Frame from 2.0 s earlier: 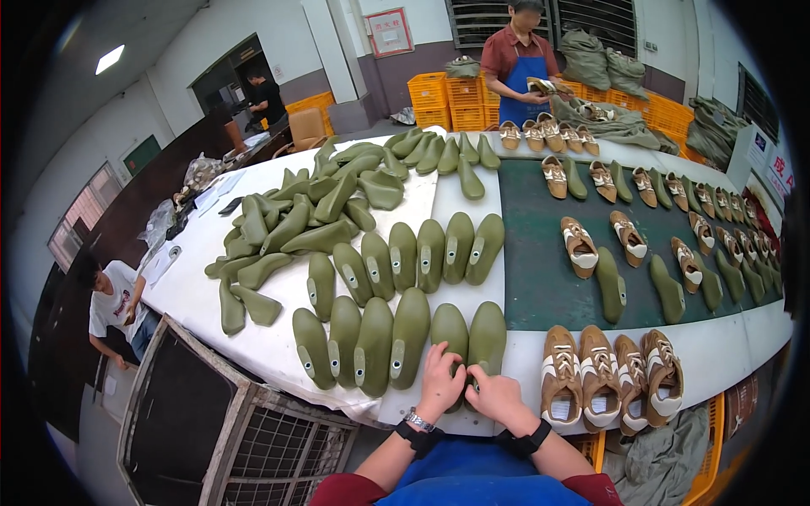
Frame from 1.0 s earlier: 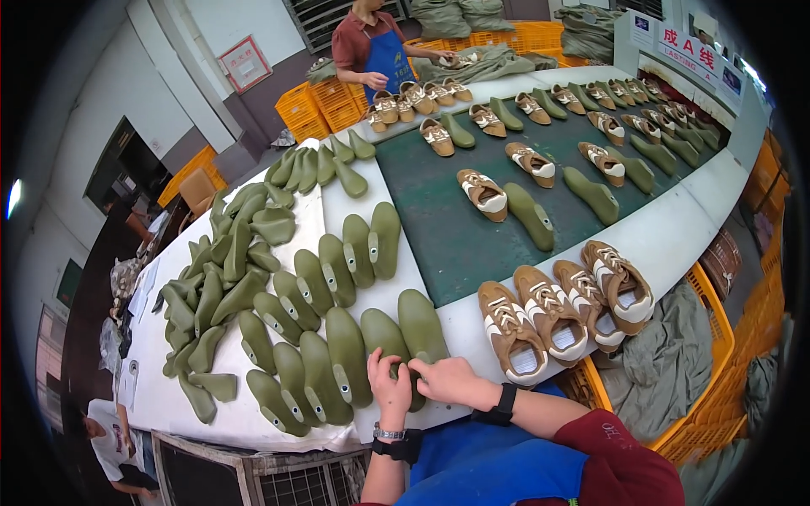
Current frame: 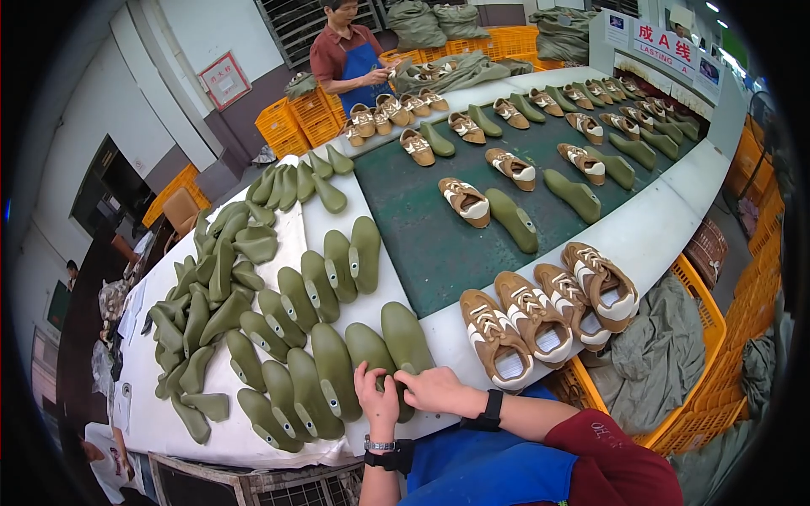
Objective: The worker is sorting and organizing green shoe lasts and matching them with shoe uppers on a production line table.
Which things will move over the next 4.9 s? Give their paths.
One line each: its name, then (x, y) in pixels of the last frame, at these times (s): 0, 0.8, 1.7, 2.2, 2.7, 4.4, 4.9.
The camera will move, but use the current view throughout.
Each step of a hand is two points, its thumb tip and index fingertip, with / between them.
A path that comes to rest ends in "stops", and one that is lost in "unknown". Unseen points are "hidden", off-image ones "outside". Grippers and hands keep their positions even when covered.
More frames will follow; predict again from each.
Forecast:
green shoe last: (405, 342) (406, 340) (431, 315) (434, 245) (432, 248) (432, 267) (432, 267)
brown and white shoe upper: hidden (365, 320) (365, 320) (365, 320) (365, 320) (410, 359) (423, 360)
right hand: (406, 391)/(401, 378) (406, 391)/(401, 378) (445, 291)/(441, 288) (449, 268)/(440, 261) (442, 269)/(439, 267) (429, 368)/(417, 336) (435, 351)/(422, 329)

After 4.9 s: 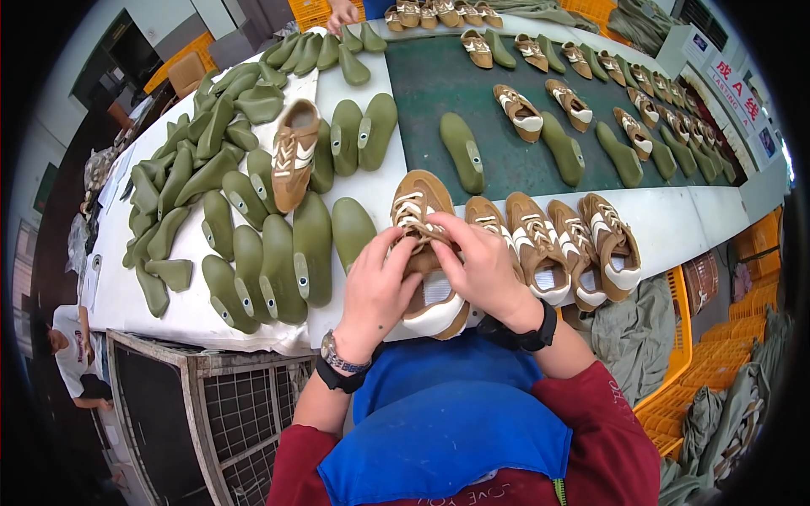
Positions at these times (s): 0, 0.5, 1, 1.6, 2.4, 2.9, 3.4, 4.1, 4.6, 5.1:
green shoe last: (353, 234) (353, 234) (353, 234) (353, 234) (353, 234) (353, 234) (403, 241) (412, 217) (427, 213) (427, 213)
green shoe last: (313, 248) (313, 248) (313, 248) (313, 248) (313, 248) (313, 248) (312, 239) (383, 241) stops
green shoe last: (281, 268) (281, 268) (281, 268) (281, 268) (281, 268) (281, 268) (281, 268) (284, 261) (286, 280) (350, 261)
green shoe last: (251, 272) (251, 272) (251, 272) (251, 272) (251, 272) (251, 272) (251, 272) (251, 272) (246, 261) (302, 244)
brown and white shoe upper: (427, 250) (426, 263) (427, 233) (426, 108) (430, 95) stops
left hand: (416, 270)/(409, 233) (426, 291)/(417, 248) (412, 258)/(411, 237) (384, 259)/(373, 244) (376, 258)/(368, 247) (373, 262)/(361, 247) (321, 267)/(305, 246) (300, 270)/(273, 249) (287, 284)/(262, 283) (346, 284)/(322, 274)
right hand: (438, 246)/(433, 216) (432, 255)/(424, 228) (434, 317)/(430, 289) (440, 145)/(447, 131) (444, 170)/(425, 163) (451, 350)/(421, 328) (403, 282)/(387, 261) (393, 256)/(396, 234) (392, 258)/(392, 241) (403, 254)/(403, 241)

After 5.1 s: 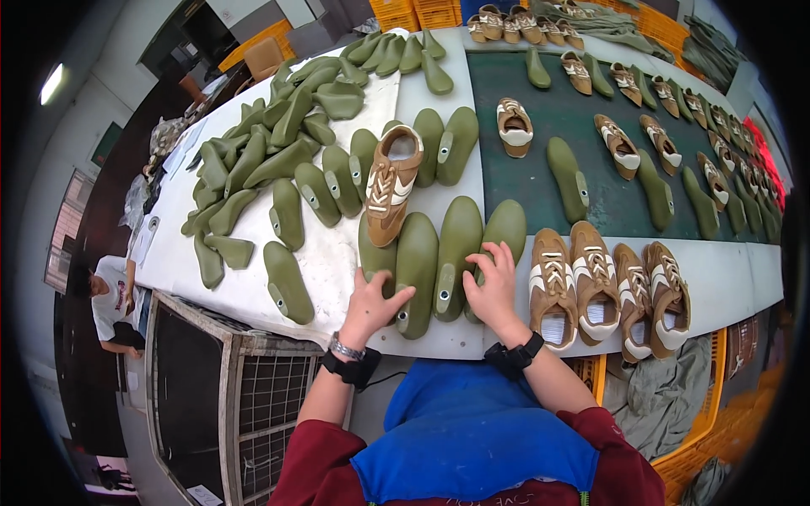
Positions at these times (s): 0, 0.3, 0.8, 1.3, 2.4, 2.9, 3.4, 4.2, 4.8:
green shoe last: (415, 273) (417, 245) stops
brown and white shoe upper: (392, 183) (396, 176) (401, 178) (453, 261) (445, 262) (443, 272) (442, 254) (458, 270) (461, 270)
left hand: (407, 295)/(385, 280) (394, 220)/(365, 179) (357, 218)/(362, 202) (352, 282)/(392, 276) (342, 265)/(363, 260) (400, 267)/(408, 239) (438, 299)/(405, 240) (441, 297)/(437, 268) (432, 297)/(426, 261)
right hand: (468, 276)/(471, 262) (468, 274)/(471, 261) (468, 275)/(472, 259) (509, 241)/(503, 218) (502, 268)/(495, 248) (461, 309)/(458, 296) (480, 299)/(479, 272) (477, 311)/(460, 291) (479, 313)/(469, 306)

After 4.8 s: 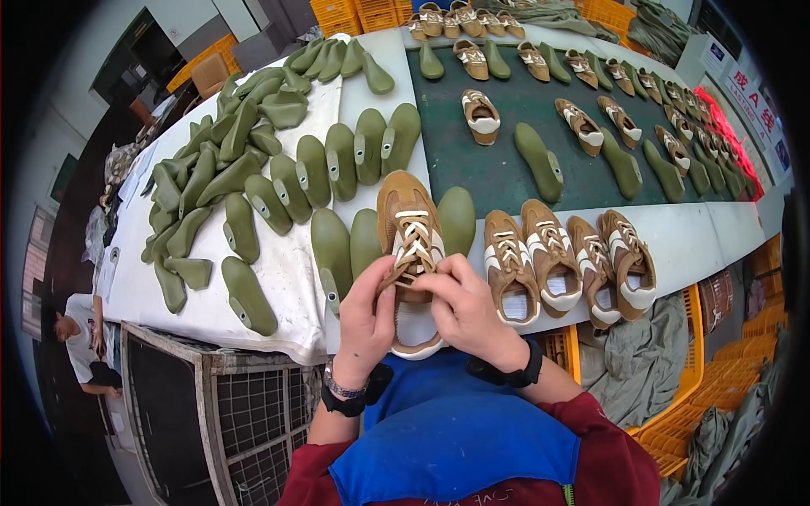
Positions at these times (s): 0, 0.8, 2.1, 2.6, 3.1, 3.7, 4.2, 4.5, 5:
brown and white shoe upper: (410, 256) (417, 259) (578, 235) (587, 249) stops
brown and white shoe upper: hidden outside outside (411, 182) (420, 240) (364, 294) (376, 246) (386, 253) (412, 268)
left hand: (386, 286)/(375, 251) (393, 288)/(371, 242) (354, 241)/(337, 198) (372, 235)/(356, 185) (346, 271)/(353, 240) (287, 263)/(268, 250) (395, 283)/(331, 234) (389, 288)/(341, 240) (405, 296)/(371, 249)
right hand: (435, 297)/(424, 291) (447, 269)/(445, 242) (603, 243)/(611, 217) (583, 273)/(585, 250) (492, 235)/(501, 212) (453, 347)/(459, 288) (427, 334)/(426, 319) (432, 321)/(432, 293) (447, 278)/(446, 246)

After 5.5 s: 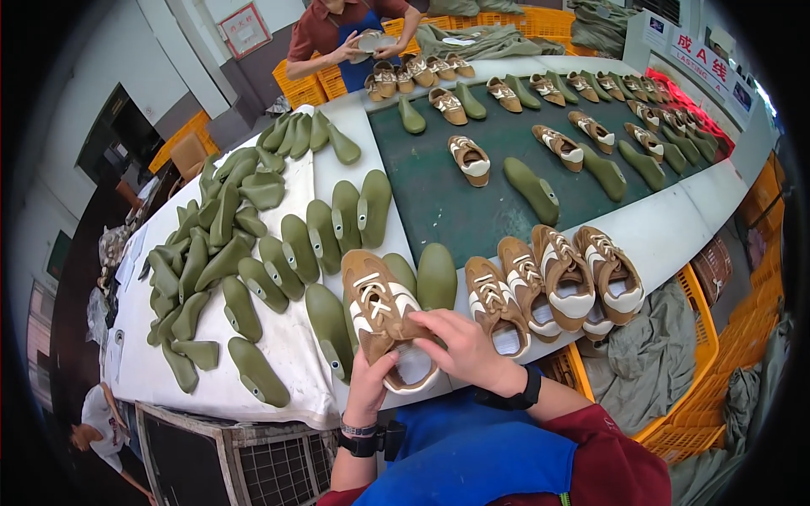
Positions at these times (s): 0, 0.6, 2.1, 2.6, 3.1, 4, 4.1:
green shoe last: (435, 281) (436, 288) (455, 206) (479, 204) stops
brown and white shoe upper: (387, 319) (381, 299) (375, 313) (373, 308) (395, 215) (418, 160) (418, 160)
left hand: (394, 351)/(389, 327) (377, 315)/(378, 299) (377, 332)/(378, 315) (371, 324)/(368, 306) (365, 338)/(344, 310) (349, 349)/(330, 335) (349, 349)/(329, 336)
right hand: (420, 340)/(416, 316) (419, 354)/(427, 329) (467, 221)/(456, 211) (402, 253)/(396, 246) (402, 255)/(395, 231) (431, 185)/(428, 167) (435, 186)/(431, 170)

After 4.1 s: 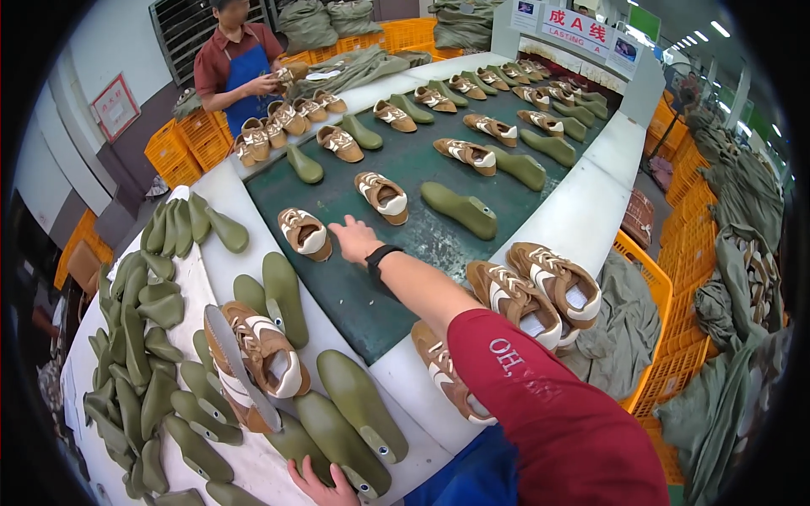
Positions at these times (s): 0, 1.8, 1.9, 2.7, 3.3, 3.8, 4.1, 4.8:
green shoe last: (362, 405) (362, 405) (362, 405) (362, 405) (362, 405) (362, 405) (362, 405) (377, 395)
left hand: (334, 464)/(307, 458) (327, 450)/(315, 445) (327, 450)/(315, 445) (331, 453)/(322, 448) (331, 447)/(321, 442) (337, 449)/(324, 445) stops
right hand: (344, 248)/(334, 230) (343, 453)/(322, 442) (343, 454)/(322, 444) (346, 458)/(328, 450) (353, 451)/(331, 438) (361, 450)/(332, 440) (362, 449)/(332, 440) (418, 411)/(391, 399)

